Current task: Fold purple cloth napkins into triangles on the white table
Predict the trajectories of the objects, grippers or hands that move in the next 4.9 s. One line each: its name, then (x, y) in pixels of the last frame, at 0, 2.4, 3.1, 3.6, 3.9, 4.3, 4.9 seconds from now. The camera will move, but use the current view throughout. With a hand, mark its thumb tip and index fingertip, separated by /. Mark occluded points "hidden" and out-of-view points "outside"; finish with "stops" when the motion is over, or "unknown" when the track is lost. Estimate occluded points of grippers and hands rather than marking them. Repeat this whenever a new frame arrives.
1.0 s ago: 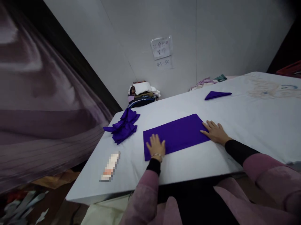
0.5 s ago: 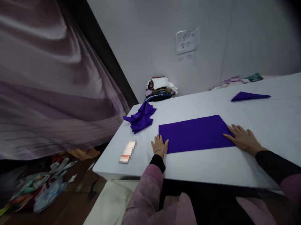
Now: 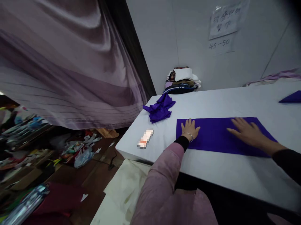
rectangular folded purple napkin: (220, 135) (221, 134) (222, 135) (220, 135) (222, 133) (220, 134) (211, 134)
left hand: (199, 127)/(193, 121) (198, 139)/(189, 130) (208, 142)/(198, 132) (192, 143)/(184, 135) unknown

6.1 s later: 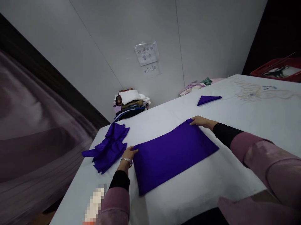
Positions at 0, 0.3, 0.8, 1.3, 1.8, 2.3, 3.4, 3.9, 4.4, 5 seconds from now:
rectangular folded purple napkin: (172, 152) (161, 125) (176, 150) (178, 147) (176, 151) (179, 150) (184, 150) (188, 150) (184, 153) (183, 155)
left hand: (139, 150)/(138, 147) (121, 138)/(117, 131) (145, 188)/(151, 184) (155, 150)/(152, 143) (159, 148)/(152, 144) (165, 145)/(156, 141) (133, 167)/(134, 169) (147, 187)/(146, 190) (146, 188)/(148, 189) (149, 190)/(146, 183)
right hand: (189, 125)/(190, 125) (194, 103)/(193, 102) (222, 147)/(216, 147) (156, 155)/(155, 143) (166, 140)/(167, 132) (191, 126)/(193, 120) unknown

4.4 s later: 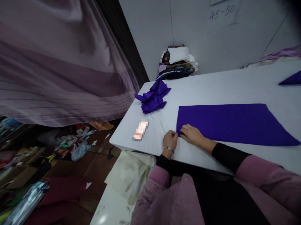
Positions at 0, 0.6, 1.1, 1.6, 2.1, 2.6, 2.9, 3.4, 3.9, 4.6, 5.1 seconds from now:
rectangular folded purple napkin: (228, 124) (227, 125) (227, 125) (226, 125) (227, 124) (226, 122) (226, 123) (226, 123) (226, 123) (223, 125) (221, 124)
left hand: (176, 134)/(177, 135) (177, 136)/(177, 131) (176, 135)/(176, 129) (176, 135)/(175, 129) (176, 135)/(176, 129) (175, 137)/(178, 131) (175, 138)/(178, 132) (176, 122)/(177, 119) (181, 111)/(180, 108) stops
right hand: (182, 134)/(182, 134) (181, 134)/(180, 136) (181, 135)/(179, 137) (181, 137)/(177, 137) (184, 130)/(178, 130) (178, 117)/(178, 110) (178, 116)/(178, 108) (178, 115)/(178, 108) (179, 115)/(178, 108) (180, 115)/(181, 107) (191, 114)/(194, 105)

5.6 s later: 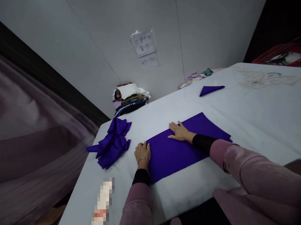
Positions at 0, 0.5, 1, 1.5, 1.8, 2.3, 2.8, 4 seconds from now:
left hand: (148, 144)/(146, 142) (148, 144)/(146, 142) (148, 144)/(145, 142) (148, 143)/(146, 141) (148, 141)/(143, 139) (226, 149)/(220, 140) (224, 136)/(225, 136) (224, 146)/(223, 142)

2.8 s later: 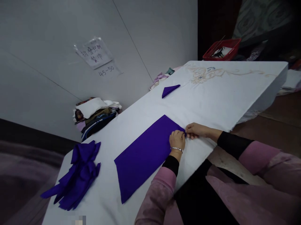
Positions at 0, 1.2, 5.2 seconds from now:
rectangular folded purple napkin: (148, 151) (149, 152) (159, 146)
left hand: (182, 133)/(183, 133) (183, 142)/(183, 138) (127, 175)/(122, 171)
right hand: (187, 133)/(187, 134) (185, 133)/(189, 135) (184, 127)/(186, 124)

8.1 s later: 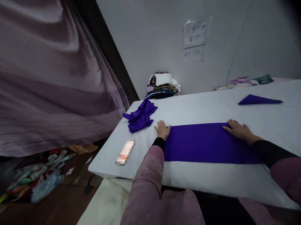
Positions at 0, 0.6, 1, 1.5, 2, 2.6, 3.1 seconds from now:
rectangular folded purple napkin: (203, 142) (203, 140) (198, 142) stops
left hand: (172, 126)/(164, 122) (188, 134)/(186, 126) (190, 133)/(185, 126) (170, 130)/(165, 126) (202, 128)/(196, 123) (187, 124)/(184, 121) (169, 123)/(164, 120)
right hand: (225, 126)/(228, 121) (183, 132)/(183, 125) (219, 126)/(221, 120) (222, 126)/(224, 121) (214, 122)/(217, 118) (193, 122)/(197, 118) (220, 119)/(225, 115)

